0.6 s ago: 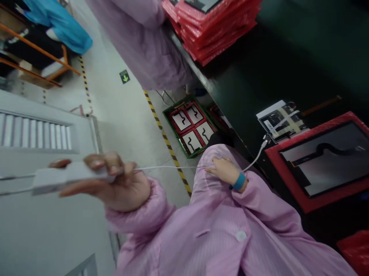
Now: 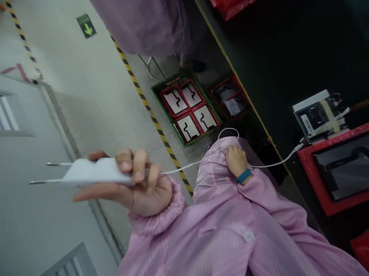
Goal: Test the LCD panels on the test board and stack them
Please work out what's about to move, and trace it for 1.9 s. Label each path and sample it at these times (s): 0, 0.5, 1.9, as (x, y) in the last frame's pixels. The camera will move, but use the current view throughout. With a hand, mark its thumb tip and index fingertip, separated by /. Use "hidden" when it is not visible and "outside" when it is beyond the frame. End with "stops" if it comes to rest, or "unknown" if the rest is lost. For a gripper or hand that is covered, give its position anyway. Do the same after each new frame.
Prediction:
white power adapter with cable: (97, 172) (192, 143) (208, 92)
left hand: (67, 202)/(92, 158) (195, 149)/(193, 134) (208, 88)/(201, 85)
right hand: (226, 152)/(228, 151) (231, 152)/(230, 155) (246, 152)/(253, 149)

